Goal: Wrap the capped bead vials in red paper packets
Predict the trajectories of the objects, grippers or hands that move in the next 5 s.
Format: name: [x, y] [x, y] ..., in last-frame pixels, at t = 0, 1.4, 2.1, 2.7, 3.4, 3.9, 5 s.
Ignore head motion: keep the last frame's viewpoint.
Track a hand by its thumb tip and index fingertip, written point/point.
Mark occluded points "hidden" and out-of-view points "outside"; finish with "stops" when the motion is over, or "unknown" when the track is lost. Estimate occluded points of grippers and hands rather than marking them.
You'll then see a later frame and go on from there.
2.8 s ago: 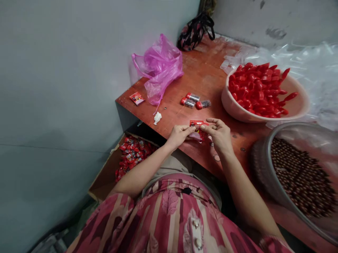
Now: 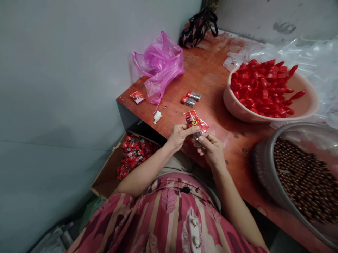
red-capped bead vial: [187, 102] [187, 102] [187, 102] [189, 101] [194, 133] [200, 135] [198, 133]
red printed packet: [203, 126] [203, 126] [203, 130] [185, 128] [181, 121] [195, 120] [195, 123]
left hand: [201, 127]/[199, 132] [147, 142]/[160, 142] [201, 132]/[204, 128] [187, 127]/[185, 133] [182, 119]/[182, 122] [200, 123]/[199, 127] [201, 130]/[200, 133]
right hand: [197, 138]/[197, 140] [201, 136]/[201, 138] [212, 128]/[215, 126] [188, 109]/[190, 107] [195, 138]/[194, 140] [200, 140]/[198, 141] [201, 140]/[204, 135]

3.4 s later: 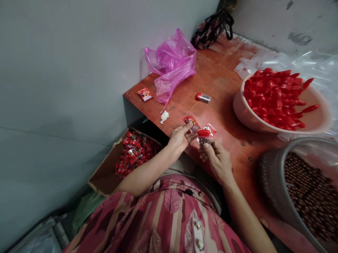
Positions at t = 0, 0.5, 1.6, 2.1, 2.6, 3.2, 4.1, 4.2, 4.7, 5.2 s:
red-capped bead vial: [203, 138] [211, 141] [210, 139] [144, 141] hidden hidden hidden hidden hidden hidden
red-capped bead vial: [203, 98] [203, 98] [203, 98] [203, 98] [203, 98] [203, 98] [203, 133] [202, 138] [208, 137] [211, 138]
red printed packet: [191, 124] [210, 126] [208, 128] [142, 141] hidden hidden hidden hidden hidden hidden
red printed packet: [210, 130] [210, 130] [210, 130] [210, 130] [210, 135] [204, 133] [187, 121] [191, 121] [206, 122] [210, 123]
left hand: [192, 121]/[191, 125] [213, 129]/[210, 132] [213, 135]/[210, 138] [157, 142]/[170, 138] [208, 134]/[209, 129] [208, 133]/[205, 136] [188, 116]/[187, 121] [191, 117]/[190, 121] [209, 124]/[205, 128] [212, 131]/[210, 134]
right hand: [205, 144]/[203, 145] [210, 145]/[207, 146] [212, 146]/[213, 141] [220, 140]/[220, 141] [223, 141]/[222, 143] [208, 130]/[210, 124] [207, 136]/[204, 139] [204, 142]/[201, 142] [210, 141]/[205, 143] [214, 139]/[208, 143]

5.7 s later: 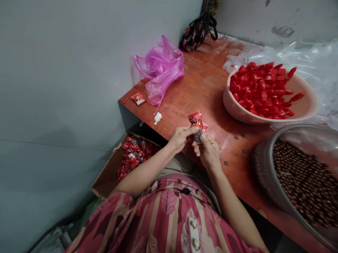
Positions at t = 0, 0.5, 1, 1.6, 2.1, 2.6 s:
red-capped bead vial: [198, 134] [193, 131] [198, 133] [194, 133] [196, 132] [191, 135]
red printed packet: [195, 122] [191, 123] [199, 131] [193, 121] [194, 121] [187, 128]
left hand: [199, 128]/[199, 136] [195, 130]/[194, 137] [199, 140]/[194, 145] [193, 125]/[196, 131] [200, 129]/[196, 133] [193, 133]/[191, 138]
right hand: [201, 135]/[197, 140] [197, 135]/[195, 138] [203, 121]/[202, 125] [196, 140]/[198, 139] [197, 140]/[201, 140] [190, 140]/[195, 140]

